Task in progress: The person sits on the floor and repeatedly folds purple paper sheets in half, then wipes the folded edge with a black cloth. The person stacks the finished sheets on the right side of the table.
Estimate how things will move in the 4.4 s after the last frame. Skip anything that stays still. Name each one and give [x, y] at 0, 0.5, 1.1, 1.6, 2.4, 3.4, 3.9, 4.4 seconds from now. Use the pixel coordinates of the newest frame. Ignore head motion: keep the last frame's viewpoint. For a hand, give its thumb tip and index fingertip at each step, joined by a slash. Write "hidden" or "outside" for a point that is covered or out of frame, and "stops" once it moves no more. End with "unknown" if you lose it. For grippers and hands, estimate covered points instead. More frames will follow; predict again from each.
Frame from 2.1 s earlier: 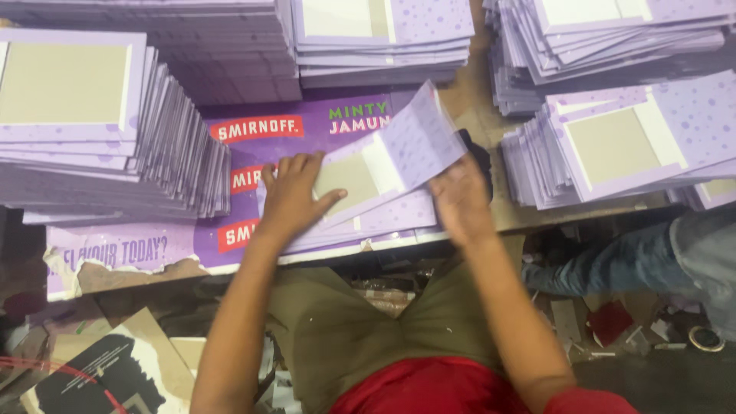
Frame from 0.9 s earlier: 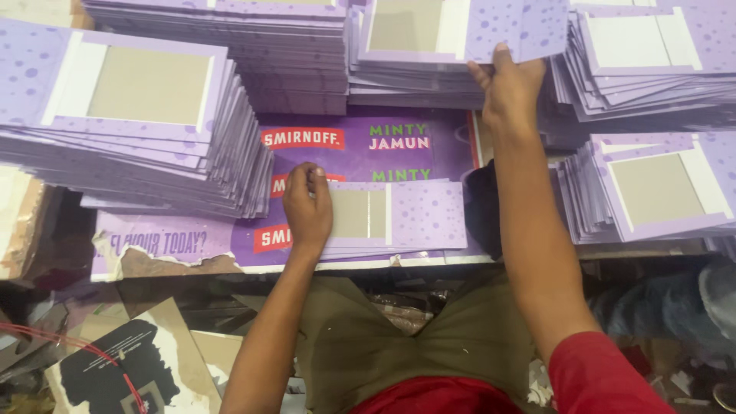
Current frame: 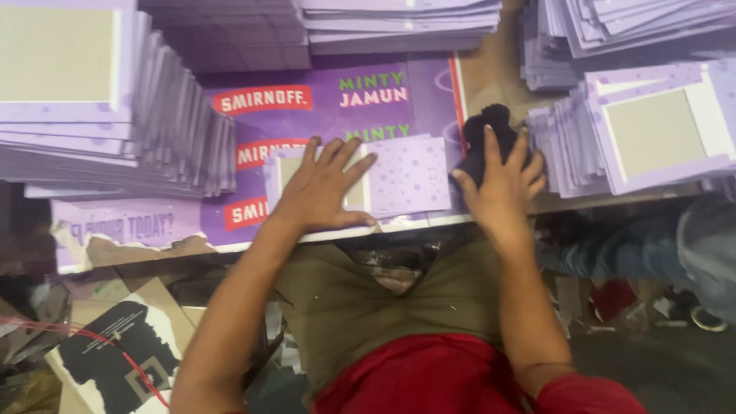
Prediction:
black cloth: [488, 140] [400, 165] [501, 151] [506, 157] stops
left hand: [375, 220]/[371, 152] [372, 222]/[361, 135] [379, 222]/[365, 141] [382, 218]/[375, 145] [377, 219]/[373, 152] [379, 214]/[374, 149] [380, 212]/[373, 160] [382, 214]/[374, 163]
right hand: [457, 173]/[484, 132] [370, 199]/[373, 168] [486, 161]/[522, 125] [429, 156]/[448, 131] [417, 180]/[446, 160] [406, 200]/[411, 164] [427, 178]/[432, 158] [418, 136]/[423, 128]

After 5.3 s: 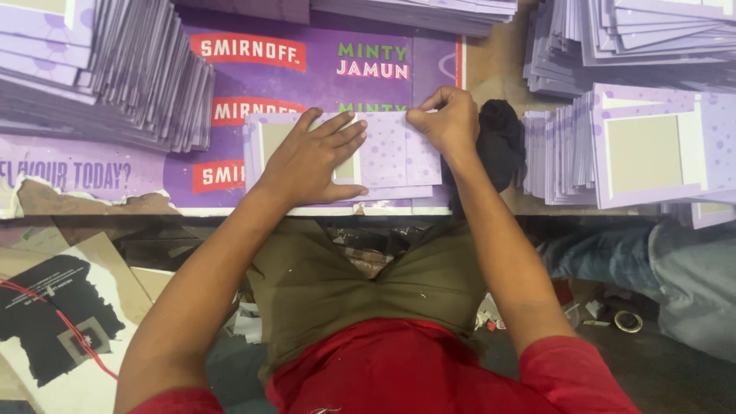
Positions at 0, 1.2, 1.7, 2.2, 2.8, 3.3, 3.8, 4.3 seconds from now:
left hand: [363, 190]/[360, 135] [366, 187]/[358, 129] [363, 188]/[358, 128] [362, 187]/[357, 127] [365, 185]/[358, 124] [364, 183]/[354, 123] [362, 169]/[354, 121] [361, 173]/[356, 117]
right hand: [412, 117]/[426, 115] [405, 154]/[429, 100] [404, 126]/[435, 94] [410, 156]/[444, 106] [411, 184]/[438, 132] [413, 159]/[424, 134] [414, 136]/[414, 116] [393, 159]/[390, 127]

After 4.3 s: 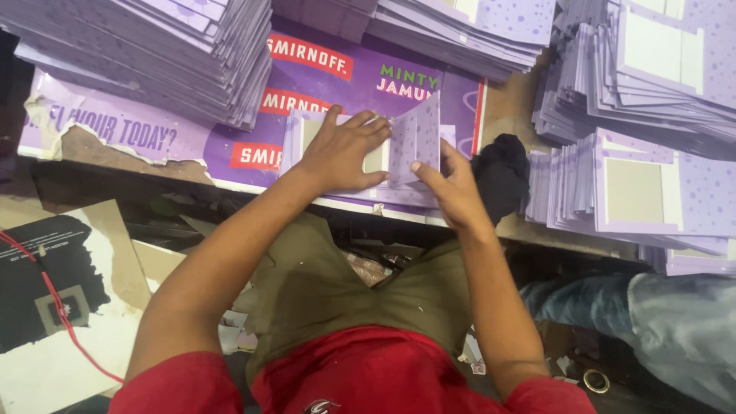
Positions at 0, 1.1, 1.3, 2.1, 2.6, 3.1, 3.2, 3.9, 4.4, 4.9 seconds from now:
black cloth: [500, 176] [500, 176] [500, 176] [500, 176] [500, 176] [500, 176] [500, 176] [505, 174] [416, 158] [476, 187]
purple dotted paper sheet: [379, 147] [383, 150] [385, 150] [381, 154] [379, 156] [386, 152] [388, 151] [404, 156] [388, 146] [390, 165]
left hand: [384, 179]/[386, 131] [391, 117]/[381, 117] [390, 117]/[383, 116] [387, 211]/[382, 172] [378, 132]/[374, 125] [364, 112]/[361, 99] [364, 110]/[356, 99] [376, 195]/[385, 159] [369, 193]/[363, 146] [367, 199]/[370, 130]
right hand: [417, 168]/[416, 143] [407, 177]/[411, 165] [406, 176]/[408, 168] [408, 175]/[411, 164] [406, 179]/[411, 164] [362, 194]/[369, 162] [359, 194]/[367, 163] [485, 182]/[514, 163] [389, 173]/[403, 160] [471, 181]/[489, 172]

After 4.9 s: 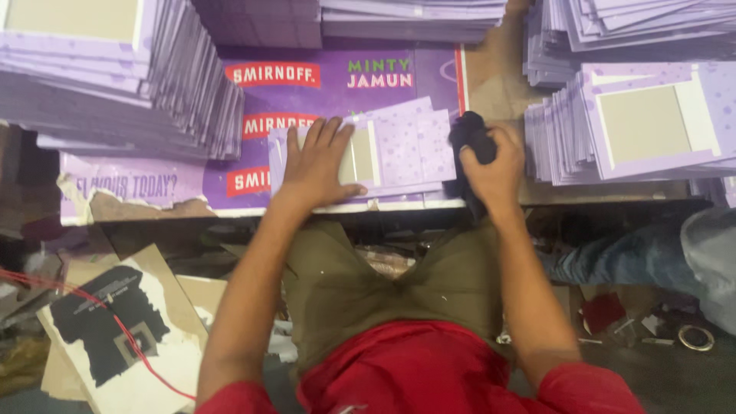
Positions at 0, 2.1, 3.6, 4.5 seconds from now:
black cloth: [470, 152] [468, 134] [480, 143] [377, 147]
purple dotted paper sheet: [366, 153] outside outside hidden
purple dotted paper sheet: hidden [371, 108] [356, 111] [357, 151]
left hand: [361, 191]/[348, 123] outside [356, 155]/[361, 71] [359, 199]/[349, 102]
right hand: [467, 147]/[484, 133] [462, 128]/[479, 117] [473, 135]/[491, 128] [373, 142]/[390, 118]

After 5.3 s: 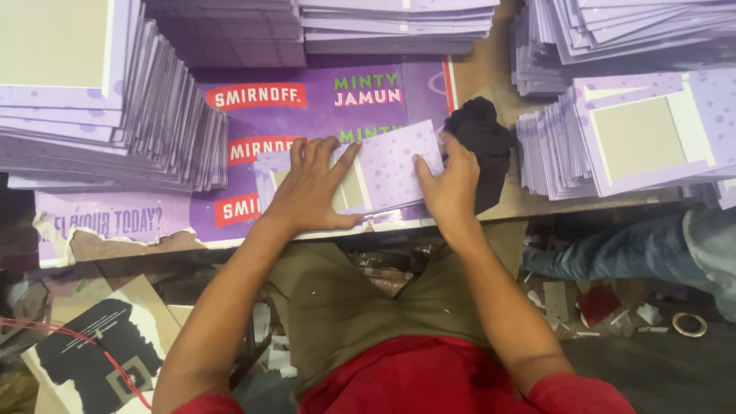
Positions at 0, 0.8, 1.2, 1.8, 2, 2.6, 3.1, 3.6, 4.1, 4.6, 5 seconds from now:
left hand: [360, 220]/[355, 141] [359, 219]/[363, 155] [359, 222]/[363, 156] [357, 221]/[364, 157] [357, 222]/[364, 157] [357, 224]/[363, 158] [359, 223]/[362, 156] [358, 222]/[361, 154] [364, 220]/[356, 159] [363, 217]/[356, 162] [361, 183]/[362, 165]
right hand: [416, 157]/[439, 134] [416, 181]/[435, 156] [402, 139]/[418, 124] [400, 152]/[422, 133] [395, 134]/[417, 122] [408, 184]/[440, 143] [398, 135]/[429, 125] [404, 157]/[434, 134] [412, 188]/[440, 162] [393, 169]/[395, 153] [378, 197]/[393, 166]

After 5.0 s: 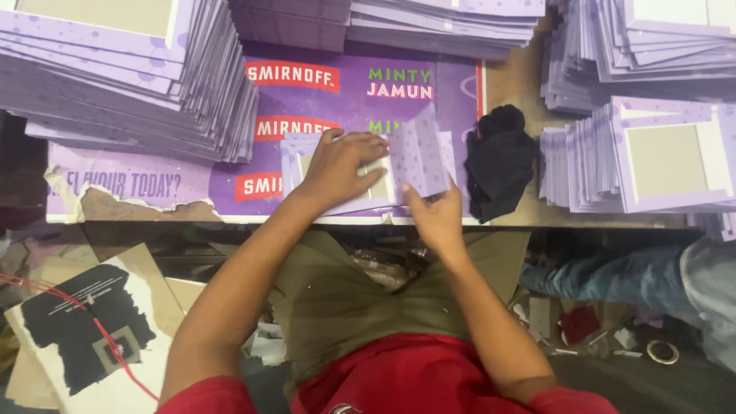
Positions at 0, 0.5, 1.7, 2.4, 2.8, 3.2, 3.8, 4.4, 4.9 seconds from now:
black cloth: [500, 161] [500, 161] [500, 161] [500, 161] [500, 161] [500, 161] [500, 161] [500, 161] [494, 142]
purple dotted paper sheet: [382, 169] [382, 163] [379, 161] [377, 166] [380, 160] [382, 160] [379, 162] [388, 149] [366, 163]
left hand: [385, 168]/[387, 151] [385, 186]/[394, 180] [365, 190]/[400, 195] [361, 146]/[384, 149] [362, 135]/[372, 110] [386, 147]/[385, 128] [391, 193]/[402, 192] [379, 166]/[354, 104] [368, 217]/[362, 165]
right hand: [402, 184]/[419, 155] [412, 177]/[417, 164] [411, 178]/[416, 163] [408, 179]/[417, 159] [408, 177]/[414, 160] [409, 178]/[413, 164] [410, 177]/[415, 162] [420, 170]/[424, 156] [484, 160]/[517, 127]

